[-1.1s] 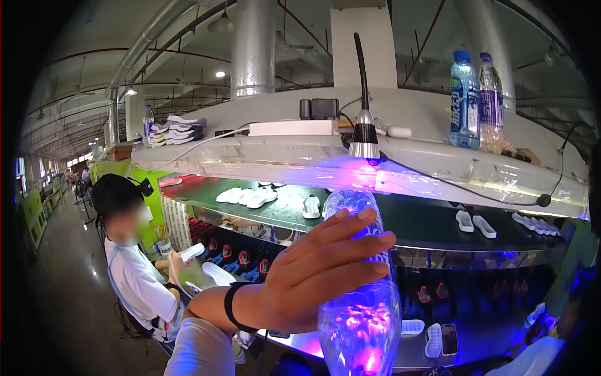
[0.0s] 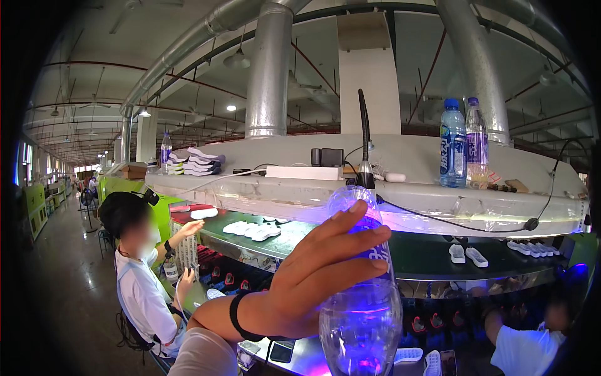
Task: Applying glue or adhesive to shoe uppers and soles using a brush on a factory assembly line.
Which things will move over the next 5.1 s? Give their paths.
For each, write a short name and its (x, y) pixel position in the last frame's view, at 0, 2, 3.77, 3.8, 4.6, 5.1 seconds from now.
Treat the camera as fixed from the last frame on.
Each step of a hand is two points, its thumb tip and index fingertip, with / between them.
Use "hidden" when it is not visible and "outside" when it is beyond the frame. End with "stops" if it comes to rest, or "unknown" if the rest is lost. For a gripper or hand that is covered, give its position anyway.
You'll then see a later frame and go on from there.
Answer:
clear water bottle with purple label: (360, 282) (340, 279) outside outside (374, 366) (471, 139)
left hand: (371, 299)/(380, 263) (351, 289)/(361, 257) outside outside outside/(363, 346) outside/(334, 371)
right hand: outside outside outside outside outside/(369, 370) (448, 183)/(473, 156)

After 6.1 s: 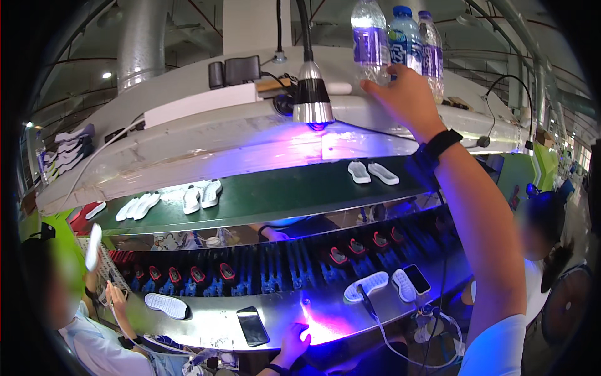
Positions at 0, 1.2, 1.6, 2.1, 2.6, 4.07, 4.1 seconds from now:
clear water bottle with purple label: (371, 42) (370, 71) (368, 76) hidden hidden hidden hidden
black glue brush with hose: (367, 303) (367, 303) (367, 303) (367, 303) (367, 303) (388, 294) (387, 295)
left hand: (311, 335)/(308, 328) (311, 335)/(309, 328) (313, 336)/(310, 329) (314, 335)/(312, 327) (314, 334)/(311, 326) (300, 323)/(299, 322) (300, 323)/(300, 322)
right hand: (365, 84)/(390, 76) (374, 82)/(397, 90) (377, 74)/(400, 96) (387, 236)/(402, 247) (460, 338)/(464, 338) (391, 317)/(394, 310) (391, 313)/(394, 305)

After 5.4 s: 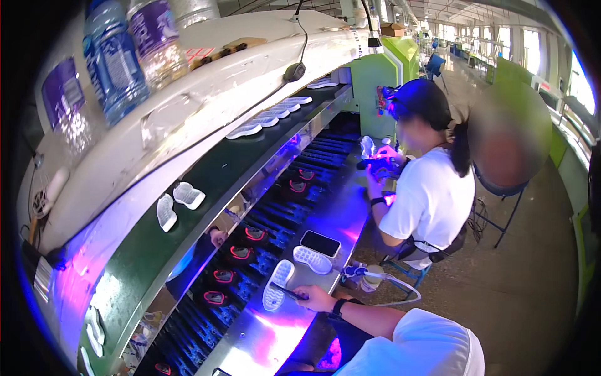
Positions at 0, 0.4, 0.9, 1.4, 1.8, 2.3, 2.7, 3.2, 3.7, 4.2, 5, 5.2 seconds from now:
black glue brush with hose: (289, 292) (292, 286) (289, 288) (296, 283) (299, 285) (299, 294) (306, 287) (304, 306) (302, 319) (306, 314) (314, 319) (317, 323)
black shoe upper with red trim: (224, 276) (224, 276) (224, 276) (224, 276) (224, 276) (224, 282) (239, 305) (256, 348) (257, 351) (262, 341) (255, 344) (259, 346)
left hand: (269, 336)/(268, 335) (270, 357)/(271, 355) (264, 375)/(265, 373) outside (253, 314)/(248, 311) (217, 269)/(206, 266) (241, 319)/(241, 314) (287, 351)/(275, 341) (287, 356)/(283, 347) (290, 352)/(288, 342) (282, 350)/(271, 337) (284, 351)/(271, 339)
right hand: (297, 301)/(292, 294) (299, 298)/(295, 289) (295, 298)/(292, 290) (301, 295)/(297, 290) (306, 296)/(301, 289) (304, 303)/(300, 294) (312, 295)/(308, 289) (312, 312)/(300, 303) (308, 324)/(297, 316) (314, 320)/(306, 314) (319, 325)/(311, 321) (324, 328)/(317, 325)

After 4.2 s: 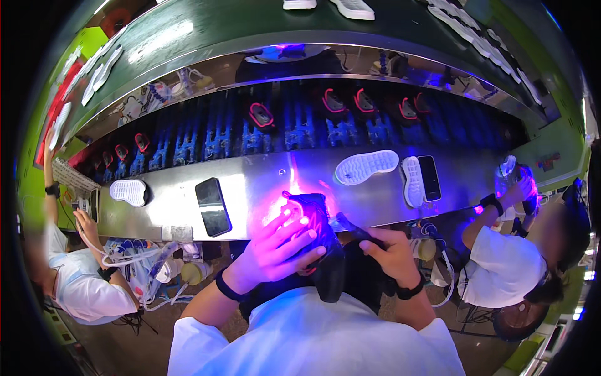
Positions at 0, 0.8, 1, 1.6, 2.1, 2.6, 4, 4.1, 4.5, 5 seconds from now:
black glue brush with hose: (362, 234) (360, 245) (357, 251) (362, 259) (372, 248) (365, 232) (361, 247) (365, 252) (375, 253) (381, 241)
black shoe upper with red trim: (321, 244) (307, 234) (306, 237) (308, 244) (313, 244) (307, 243) (315, 233) (309, 230) (308, 226) (319, 240)
left hand: (307, 256)/(324, 252) (297, 241)/(308, 224) (296, 242)/(303, 223) (291, 248)/(299, 221) (306, 259)/(309, 229) (313, 273)/(314, 240) (313, 242)/(314, 227) (309, 239)/(309, 223) (307, 229)/(305, 222) (304, 224)/(320, 230)
right hand: (362, 248)/(360, 233) (357, 255)/(353, 242) (357, 262)/(351, 250) (359, 272)/(359, 259) (373, 260)/(372, 242) (362, 242)/(362, 227) (363, 259)/(361, 245) (367, 262)/(364, 246) (376, 267)/(376, 249) (387, 254)/(387, 235)

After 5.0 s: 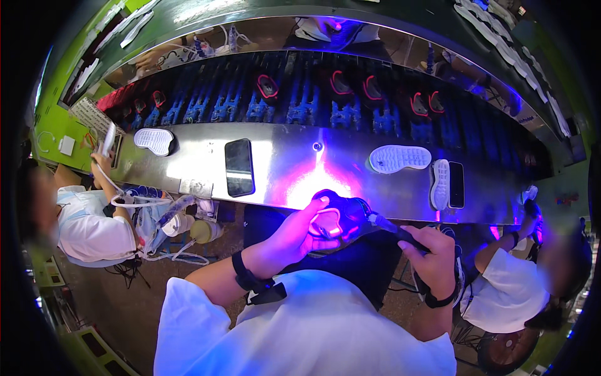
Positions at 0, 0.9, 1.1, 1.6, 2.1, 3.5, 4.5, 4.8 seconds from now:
black glue brush with hose: (399, 232) (394, 225) (381, 196) (398, 209) (409, 206) (388, 209) (395, 242) (393, 242)
black shoe upper with red trim: (338, 219) (324, 221) (335, 198) (301, 97) hidden (281, 90) stops
black shoe upper with red trim: (373, 88) (373, 88) (373, 88) (373, 88) (373, 88) (342, 249) (381, 216) (373, 214)
left hand: (325, 200)/(339, 209) (326, 208)/(355, 215) (329, 212)/(344, 189) (311, 99)/(298, 98) (339, 67)/(337, 66) (328, 238)/(345, 235) (341, 222)/(361, 207) (339, 218)/(358, 199)
right hand: (402, 246)/(406, 227) (387, 236)/(390, 217) (380, 208)/(385, 193) (392, 226)/(394, 211) (403, 220)/(409, 208) (387, 223)/(391, 199) (391, 252)/(390, 234) (390, 251)/(389, 235)

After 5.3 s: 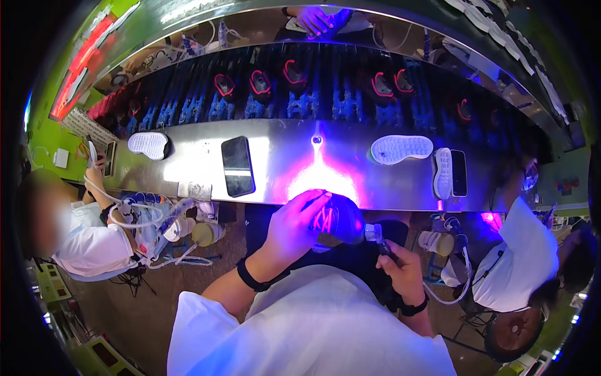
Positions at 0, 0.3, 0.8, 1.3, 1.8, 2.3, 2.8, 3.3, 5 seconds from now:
black glue brush with hose: (383, 247) (388, 238) (392, 220) (397, 208) (390, 218) (387, 246) (404, 251) (410, 246) (380, 219)
black shoe upper with red trim: (336, 219) (335, 219) (347, 223) (352, 220) (340, 228) (347, 226) (362, 210) (350, 203) (337, 183)
left hand: (315, 223)/(327, 195) (313, 228)/(322, 199) (333, 253)/(341, 218) (348, 252)/(357, 218) (341, 254)/(350, 226) (346, 231)/(348, 220) (363, 218)/(358, 206) (351, 206)/(341, 196) (341, 203)/(340, 160)
right hand: (380, 259)/(378, 242) (386, 251)/(387, 229) (389, 231)/(392, 212) (395, 222)/(396, 200) (387, 229)/(385, 206) (383, 258)/(383, 239) (400, 261)/(399, 243) (406, 257)/(406, 237) (374, 227)/(378, 209)

